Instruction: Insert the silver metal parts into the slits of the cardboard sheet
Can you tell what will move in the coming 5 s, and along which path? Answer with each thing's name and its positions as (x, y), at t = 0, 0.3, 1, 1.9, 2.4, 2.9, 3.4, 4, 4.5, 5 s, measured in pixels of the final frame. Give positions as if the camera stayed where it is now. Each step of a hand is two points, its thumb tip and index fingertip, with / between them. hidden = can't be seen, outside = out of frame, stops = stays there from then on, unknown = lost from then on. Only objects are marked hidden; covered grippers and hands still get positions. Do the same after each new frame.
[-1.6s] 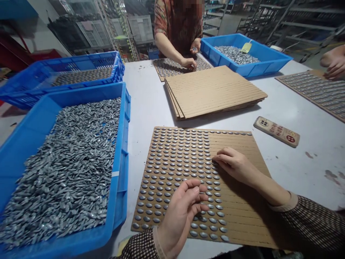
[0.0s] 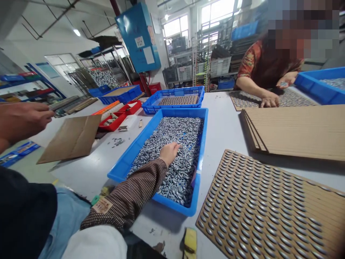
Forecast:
handful of silver metal parts: hidden (166, 148) (231, 211) (315, 245) (308, 231) (305, 230) (305, 231) (307, 227) (301, 228) (306, 227)
silver oval metal part: hidden hidden hidden (343, 244) (316, 207) (316, 205) (324, 198) (324, 198) (324, 198) hidden
silver oval metal part: hidden hidden hidden hidden hidden hidden hidden (326, 214) (331, 205) (313, 199)
left hand: (181, 147)/(179, 146) (168, 137)/(170, 140) (230, 183)/(243, 202) (341, 235)/(330, 245) (310, 212)/(317, 221) (310, 210)/(320, 221) (302, 210)/(323, 233) (321, 212)/(316, 223) (311, 213)/(318, 222) (312, 208)/(312, 221)

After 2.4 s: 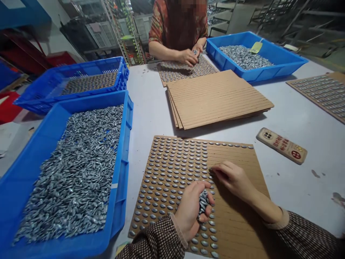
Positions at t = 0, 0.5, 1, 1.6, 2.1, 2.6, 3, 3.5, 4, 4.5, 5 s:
handful of silver metal parts: (203, 201) (202, 201) (202, 202) (202, 200) (200, 200) (202, 199) (201, 198) (199, 199) (198, 198) (199, 198) (196, 190)
silver oval metal part: hidden hidden hidden (210, 185) (214, 172) (210, 165) (210, 164) (210, 164) hidden hidden hidden
silver oval metal part: hidden hidden hidden hidden hidden hidden hidden (206, 182) (211, 161) stops
left hand: (204, 184)/(209, 186) (204, 183)/(211, 186) (202, 182)/(210, 198) (208, 182)/(208, 190) (205, 184)/(210, 186) (205, 181)/(207, 188) (204, 183)/(208, 184) (205, 182)/(207, 184) (201, 184)/(204, 182) (205, 181)/(208, 183) (207, 183)/(204, 186)
right hand: (217, 171)/(213, 172) (217, 172)/(211, 171) (213, 191)/(202, 186) (216, 188)/(211, 186) (220, 178)/(212, 174) (216, 167)/(210, 166) (216, 174)/(207, 169) (216, 183)/(208, 183) (218, 162)/(213, 163) (217, 165)/(211, 163) (213, 182)/(209, 184)

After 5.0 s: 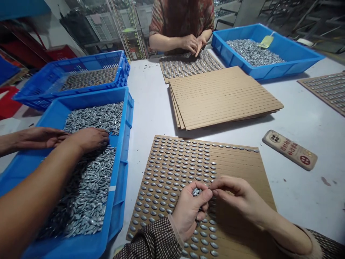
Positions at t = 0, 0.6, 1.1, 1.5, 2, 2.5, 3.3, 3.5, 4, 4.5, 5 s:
handful of silver metal parts: (197, 195) (200, 201) (199, 201) (199, 202) (198, 200) (199, 202) (198, 202) (198, 203) (195, 196) (196, 197) (195, 199)
silver oval metal part: (210, 190) (213, 160) stops
silver oval metal part: hidden hidden (206, 190) (206, 192) (204, 186) (214, 159) (213, 157) stops
left hand: (210, 189)/(205, 191) (204, 185)/(206, 187) (205, 184)/(204, 186) (205, 183)/(205, 187) (202, 181)/(204, 185) (205, 185)/(206, 187) (204, 186)/(206, 187) (204, 185)/(206, 187) (202, 182)/(201, 187) (200, 180)/(201, 187) (196, 182)/(201, 186)
right hand: (216, 188)/(212, 190) (219, 163)/(212, 162) (216, 187)/(209, 184) (212, 192)/(212, 198) (216, 195)/(205, 193) (218, 157)/(219, 159) (214, 153)/(217, 156) (214, 153)/(218, 156) (208, 187)/(206, 187) (208, 192)/(200, 190) (212, 190)/(209, 191)

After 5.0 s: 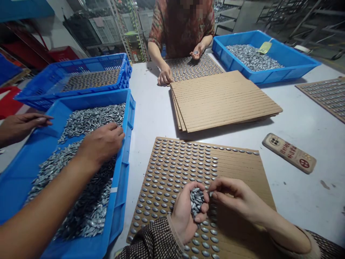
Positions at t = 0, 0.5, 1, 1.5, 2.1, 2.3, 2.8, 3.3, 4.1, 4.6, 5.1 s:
silver oval metal part: (211, 194) (215, 155) (214, 155) (215, 154) (215, 154) (215, 154) (215, 154) (215, 154) hidden hidden hidden
silver oval metal part: hidden hidden hidden (207, 190) (213, 151) (213, 150) (215, 151) (215, 151) hidden hidden hidden
silver oval metal part: hidden hidden hidden hidden hidden hidden hidden (210, 189) (221, 153) stops
left hand: (198, 184)/(203, 188) (205, 187)/(205, 189) (206, 190)/(208, 188) (207, 188)/(202, 190) (197, 181)/(201, 184) (198, 181)/(204, 185) (205, 189)/(211, 182) (208, 188)/(206, 194) (207, 192)/(207, 186) (210, 192)/(208, 189) (213, 194)/(207, 193)
right hand: (214, 192)/(211, 193) (219, 155)/(216, 156) (220, 157)/(212, 158) (210, 191)/(206, 191) (219, 152)/(213, 153) (219, 153)/(212, 153) (213, 183)/(204, 179) (213, 191)/(209, 190) (228, 155)/(222, 154) (228, 155)/(220, 153) (215, 197)/(211, 197)

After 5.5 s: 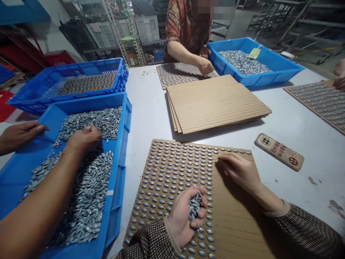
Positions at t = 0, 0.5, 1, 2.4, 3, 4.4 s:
silver oval metal part: hidden hidden hidden hidden (213, 179) (217, 163)
left hand: (197, 189)/(203, 190) (207, 195)/(210, 193) (208, 197)/(208, 192) (205, 191)/(205, 193) (207, 192)/(204, 194) (205, 192)/(207, 193)
right hand: (223, 163)/(219, 161) (220, 159)/(214, 158) (222, 158)/(213, 157) (220, 160)/(215, 161) (217, 180)/(213, 176) (222, 166)/(216, 166)

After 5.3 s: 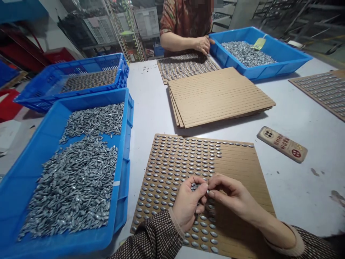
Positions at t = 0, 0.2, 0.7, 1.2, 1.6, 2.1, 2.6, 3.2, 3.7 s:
handful of silver metal parts: (195, 191) (195, 190) (199, 199) (197, 199) (194, 193) (189, 192) (197, 199) (199, 199) hidden
silver oval metal part: (208, 191) (207, 191) (218, 160) (217, 161) (219, 159) (219, 159) (219, 159) (219, 159) hidden
silver oval metal part: hidden hidden hidden hidden (208, 188) (219, 176) (218, 163) (218, 164) hidden
left hand: (208, 184)/(204, 184) (207, 183)/(203, 185) (205, 186)/(204, 183) (205, 184)/(205, 181) (207, 183)/(205, 183) (192, 174)/(196, 179) (203, 181)/(206, 185) (200, 180)/(209, 187) (137, 167)/(147, 156)
right hand: (211, 192)/(210, 194) (212, 194)/(210, 197) (224, 163)/(218, 162) (223, 167)/(216, 164) (211, 189)/(206, 187) (223, 178)/(220, 175) (226, 168)/(216, 166) (213, 186)/(203, 178) (187, 176)/(180, 164)

